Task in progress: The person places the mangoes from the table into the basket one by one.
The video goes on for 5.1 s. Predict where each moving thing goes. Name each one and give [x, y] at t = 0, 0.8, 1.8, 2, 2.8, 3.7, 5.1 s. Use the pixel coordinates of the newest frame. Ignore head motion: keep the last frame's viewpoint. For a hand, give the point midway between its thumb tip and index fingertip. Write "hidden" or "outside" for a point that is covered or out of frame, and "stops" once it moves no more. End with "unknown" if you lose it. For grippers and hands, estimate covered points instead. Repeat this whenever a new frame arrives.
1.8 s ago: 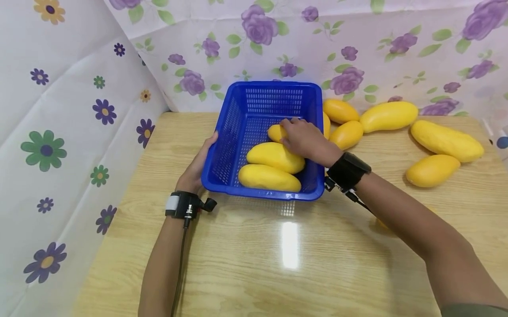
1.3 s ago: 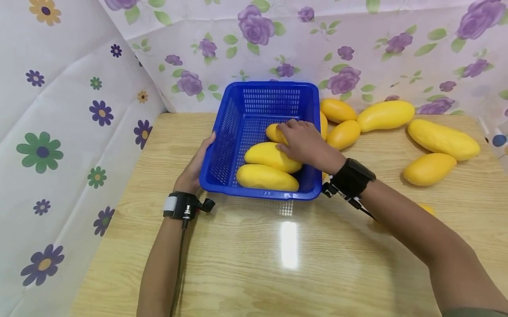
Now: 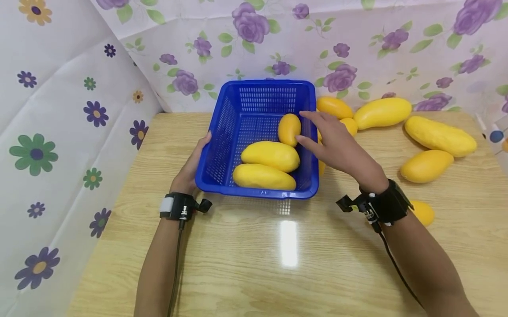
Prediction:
small orange mango: [345, 129] [345, 129] [338, 133] [339, 134] [348, 133] [371, 115] [296, 107]
right hand: [295, 126] [333, 113] [333, 133] [333, 135] [340, 134] [362, 116] [292, 108]

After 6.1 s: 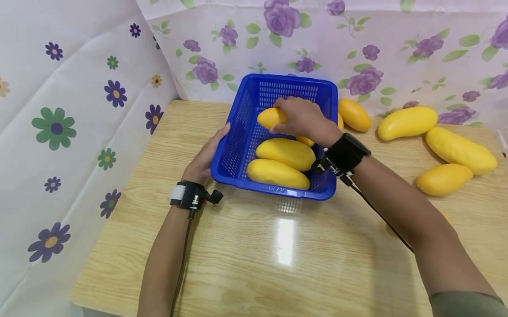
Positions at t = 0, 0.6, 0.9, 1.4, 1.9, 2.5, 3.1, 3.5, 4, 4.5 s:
small orange mango: [275, 117] [271, 127] [270, 131] [270, 132] stops
right hand: [269, 121] [264, 130] [262, 133] [264, 132] [268, 134] [280, 131] [302, 124] [322, 116] [370, 99] [391, 108]

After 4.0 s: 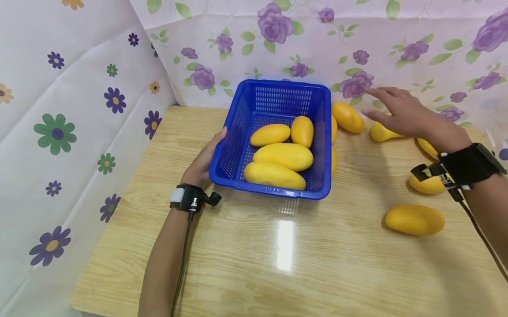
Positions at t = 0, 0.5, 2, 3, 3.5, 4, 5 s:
large curved yellow mango: [395, 126] [395, 126] [394, 131] [395, 122] [376, 108] [343, 100] [287, 102]
right hand: [360, 101] [382, 110] [385, 129] [387, 119] [370, 105] [338, 100] [283, 103]

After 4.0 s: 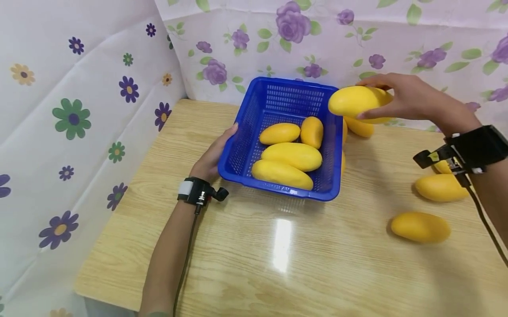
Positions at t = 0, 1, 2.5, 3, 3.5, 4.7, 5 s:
large curved yellow mango: [361, 103] [302, 102] [278, 112] [279, 114] stops
right hand: [352, 102] [296, 103] [271, 112] [271, 114] [273, 113] [309, 106] [329, 105]

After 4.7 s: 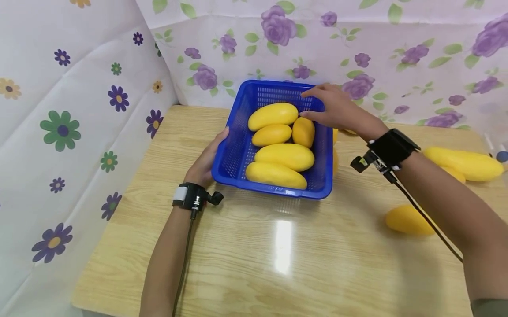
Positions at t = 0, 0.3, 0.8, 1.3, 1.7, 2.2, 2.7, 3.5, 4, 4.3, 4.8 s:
long yellow mango: [464, 164] [464, 164] [464, 164] [464, 164] [464, 164] [464, 164] [464, 164] [462, 156] [465, 154] [466, 153] [460, 140]
right hand: [297, 107] [316, 106] [332, 115] [352, 118] [380, 113] [445, 119] [458, 136] [459, 148] [460, 152] [463, 151] [455, 137]

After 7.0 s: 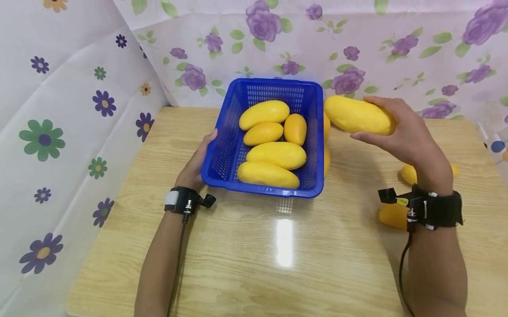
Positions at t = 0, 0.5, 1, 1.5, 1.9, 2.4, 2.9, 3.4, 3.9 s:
long yellow mango: [360, 117] [322, 123] [281, 132] [258, 141] [248, 147] [240, 148] [237, 147] stops
right hand: [355, 119] [318, 124] [283, 133] [259, 140] [248, 145] [240, 146] [235, 144] [231, 135] [231, 132]

